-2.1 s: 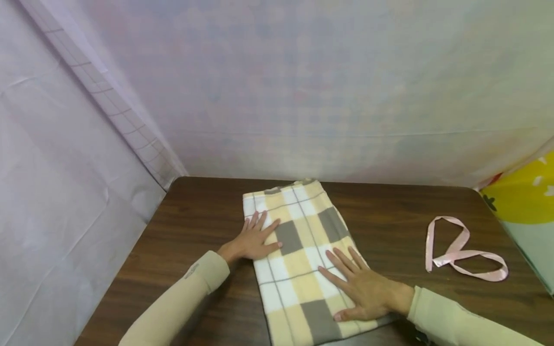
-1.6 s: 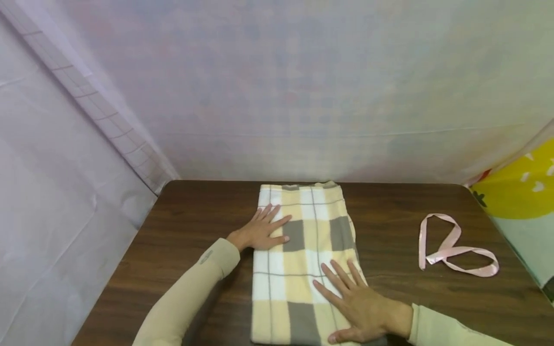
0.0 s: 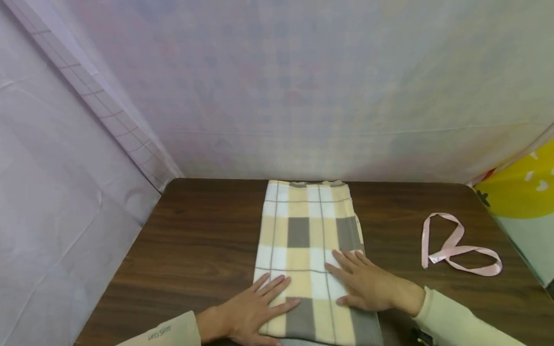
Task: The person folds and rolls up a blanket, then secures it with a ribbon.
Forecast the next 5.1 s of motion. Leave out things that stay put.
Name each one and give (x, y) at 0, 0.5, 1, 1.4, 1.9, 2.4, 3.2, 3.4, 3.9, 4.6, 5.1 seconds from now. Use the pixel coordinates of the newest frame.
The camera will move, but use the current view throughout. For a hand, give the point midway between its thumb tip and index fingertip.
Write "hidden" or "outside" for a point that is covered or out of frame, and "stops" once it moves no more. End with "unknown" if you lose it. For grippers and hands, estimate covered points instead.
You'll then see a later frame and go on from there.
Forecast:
left hand: (297, 315) (296, 320) (296, 316) (295, 307) (288, 277) (307, 280) (312, 291) unknown
right hand: (337, 279) (343, 321) (343, 321) (345, 315) (350, 283) (349, 281) (328, 298) (330, 298) (333, 296) (336, 287) (336, 298)

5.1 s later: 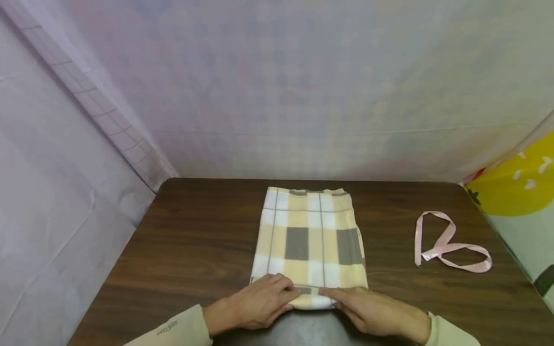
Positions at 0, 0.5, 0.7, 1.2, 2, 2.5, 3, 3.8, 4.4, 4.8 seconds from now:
yellow, white and gray plaid blanket: (310, 252) (314, 259) (313, 258) (314, 256) (314, 255) (310, 264) (308, 256) (308, 252) (308, 252) (307, 268)
left hand: (305, 295) (300, 281) (307, 278) (308, 291) (306, 286) (305, 294) (300, 263) (301, 275) (299, 271) (300, 282)
right hand: (332, 295) (339, 283) (338, 281) (334, 280) (332, 290) (334, 294) (335, 264) (330, 276) (335, 277) (336, 281)

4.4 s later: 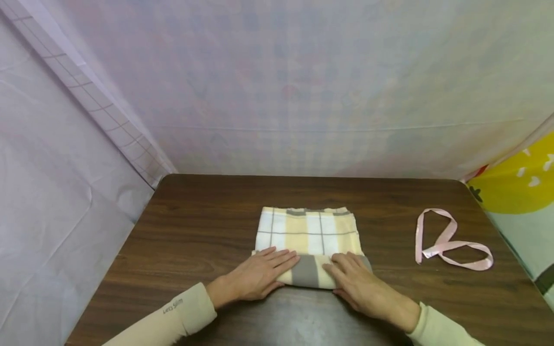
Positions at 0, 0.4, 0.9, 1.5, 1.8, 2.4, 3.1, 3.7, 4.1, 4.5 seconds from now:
yellow, white and gray plaid blanket: (308, 250) (308, 266) (306, 256) (307, 252) (307, 246) (308, 231) (307, 224) (307, 221) (306, 209) (306, 200)
left hand: (299, 269) (300, 280) (296, 252) (302, 259) (301, 245) (298, 220) (305, 215) (308, 218) (307, 208) (307, 200)
right hand: (335, 275) (337, 279) (335, 250) (330, 259) (330, 250) (326, 221) (319, 222) (319, 219) (319, 209) (319, 201)

